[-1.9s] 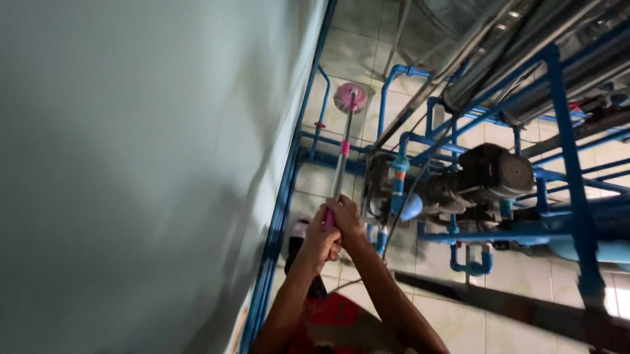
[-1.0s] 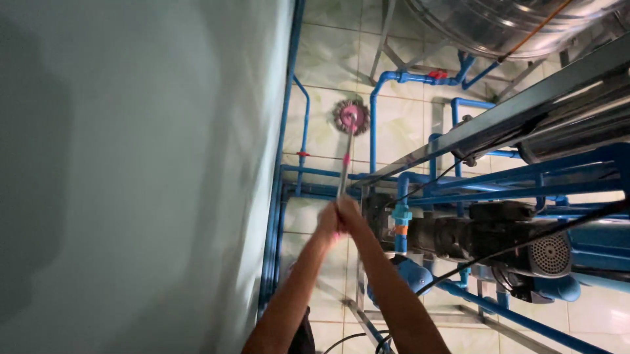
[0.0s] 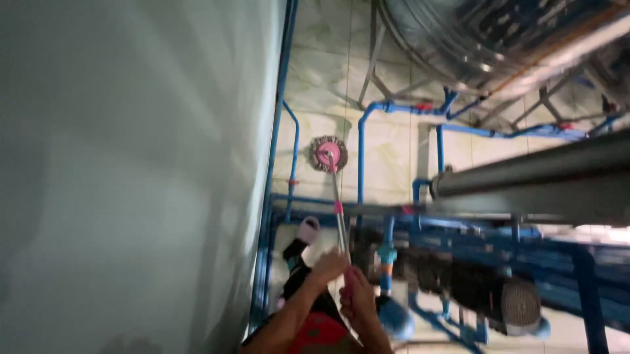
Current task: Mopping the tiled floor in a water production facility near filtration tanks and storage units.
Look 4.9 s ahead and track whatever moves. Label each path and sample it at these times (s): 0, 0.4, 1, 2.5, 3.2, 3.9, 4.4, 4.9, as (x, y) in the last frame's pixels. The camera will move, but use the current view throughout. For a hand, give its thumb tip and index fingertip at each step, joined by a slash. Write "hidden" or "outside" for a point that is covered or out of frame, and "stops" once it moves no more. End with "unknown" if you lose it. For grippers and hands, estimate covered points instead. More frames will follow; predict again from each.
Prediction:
pink spin mop with metal handle: (338, 206) (352, 139) (340, 176) (339, 44) (349, 14) (369, 28) (365, 59) (357, 32)
left hand: (346, 259)/(342, 256) (358, 195)/(352, 192) (361, 232)/(348, 223) (350, 78)/(349, 81) (359, 62)/(357, 72) (366, 69)/(360, 77) (366, 96)/(361, 105) (358, 70)/(348, 73)
right hand: (349, 273)/(344, 269) (359, 185)/(356, 184) (368, 240)/(360, 236) (355, 81)/(354, 79) (362, 53)/(358, 52) (368, 61)/(363, 57) (372, 109)/(368, 110) (362, 74)/(354, 75)

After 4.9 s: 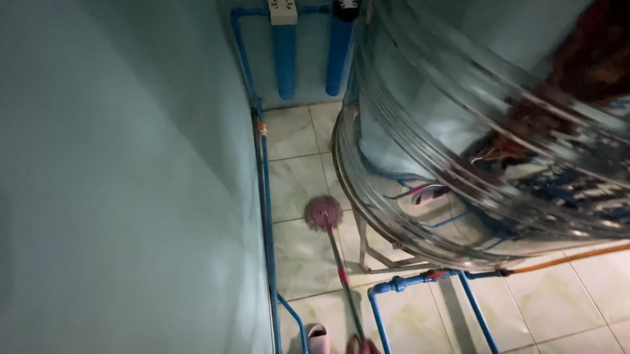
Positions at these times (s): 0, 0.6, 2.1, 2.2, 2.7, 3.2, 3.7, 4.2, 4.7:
pink spin mop with metal handle: (343, 274) (310, 200) (287, 144) (299, 161) (297, 147) (298, 152) (325, 230) (332, 233) (365, 307)
left hand: (359, 341)/(347, 327) (322, 250)/(325, 250) (300, 193)/(301, 200) (322, 205)/(323, 209) (306, 182)/(310, 180) (304, 213)/(307, 214) (350, 275)/(349, 283) (347, 280)/(331, 274) (366, 319)/(358, 321)
right hand: (365, 338)/(355, 337) (329, 245)/(330, 259) (311, 180)/(307, 181) (326, 205)/(322, 205) (314, 183)/(311, 182) (317, 184)/(315, 187) (348, 277)/(340, 276) (355, 286)/(347, 282) outside

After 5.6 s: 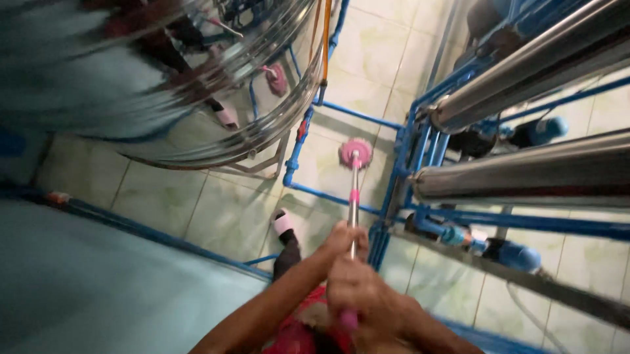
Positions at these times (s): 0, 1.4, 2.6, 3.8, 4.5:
pink spin mop with metal handle: (354, 198) (347, 151) (334, 188) (342, 219) (346, 206)
left hand: (365, 231)/(364, 237) (346, 185)/(349, 196) (336, 231)/(333, 230) (325, 256)/(324, 254) (328, 246)/(328, 245)
right hand: (327, 331)/(346, 315) (342, 200)/(345, 189) (333, 252)/(332, 245) (313, 263)/(313, 257) (319, 256)/(323, 249)

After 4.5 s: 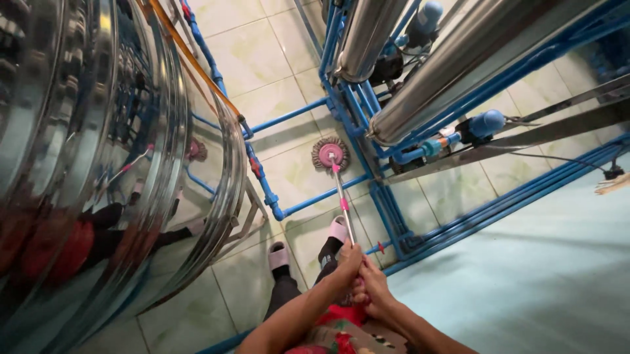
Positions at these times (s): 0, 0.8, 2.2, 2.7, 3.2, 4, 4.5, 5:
pink spin mop with metal handle: (344, 204) (338, 157) (354, 202) (316, 208) (317, 194) (316, 192) (318, 117) (296, 100)
left hand: (356, 243)/(355, 242) (353, 190)/(352, 194) (372, 239)/(369, 242) (346, 245)/(348, 247) (353, 227)/(356, 232) (365, 222)/(368, 227) (364, 161)/(367, 162) (348, 137)/(350, 137)
right hand: (358, 262)/(356, 253) (354, 204)/(350, 197) (380, 257)/(376, 253) (350, 264)/(346, 257) (356, 245)/(357, 236) (377, 244)/(371, 236) (372, 174)/(368, 167) (355, 145)/(351, 139)

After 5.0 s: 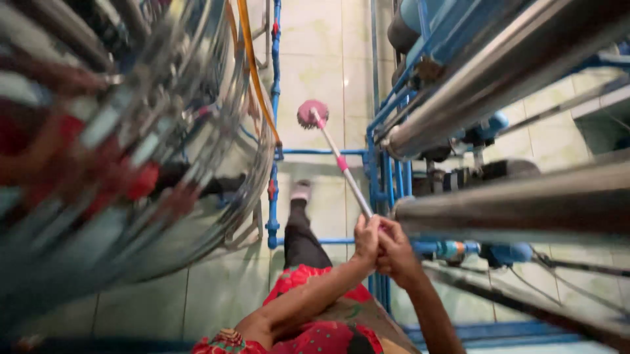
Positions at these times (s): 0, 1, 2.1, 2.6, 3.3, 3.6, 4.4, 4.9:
pink spin mop with metal handle: (342, 163) (329, 144) (356, 146) (365, 94) (350, 110) (359, 79) (331, 128) (320, 117)
left hand: (376, 217)/(378, 217) (354, 188)/(352, 193) (364, 193)/(359, 197) (369, 136)/(367, 137) (348, 157)/(343, 149) (357, 118)/(356, 119) (345, 179)/(350, 183) (340, 158)/(340, 159)
right hand: (379, 231)/(378, 222) (358, 189)/(354, 185) (363, 192)/(361, 187) (367, 123)/(366, 120) (349, 156)/(346, 152) (359, 115)/(354, 113) (349, 172)/(346, 167) (340, 162)/(338, 159)

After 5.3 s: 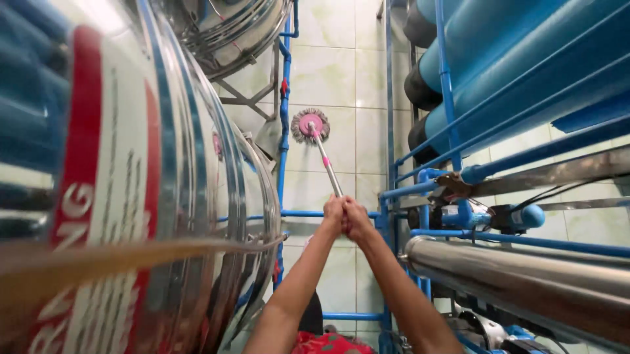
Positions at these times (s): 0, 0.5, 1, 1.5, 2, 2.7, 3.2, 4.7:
pink spin mop with metal handle: (326, 161) (345, 211) (358, 188) (364, 149) (363, 143) (365, 81) (367, 20) outside
left hand: (345, 196)/(344, 199) (353, 268)/(350, 254) (362, 237)/(362, 230) (369, 192)/(368, 188) (361, 180)/(364, 184) (363, 123)/(365, 125) (369, 62)/(365, 67) (373, 42)/(368, 45)
right hand: (341, 200)/(342, 202) (357, 274)/(351, 269) (363, 241)/(358, 238) (367, 195)/(366, 194) (366, 180)/(363, 177) (365, 118)/(368, 118) (371, 53)/(373, 55) (380, 12)/(375, 13)

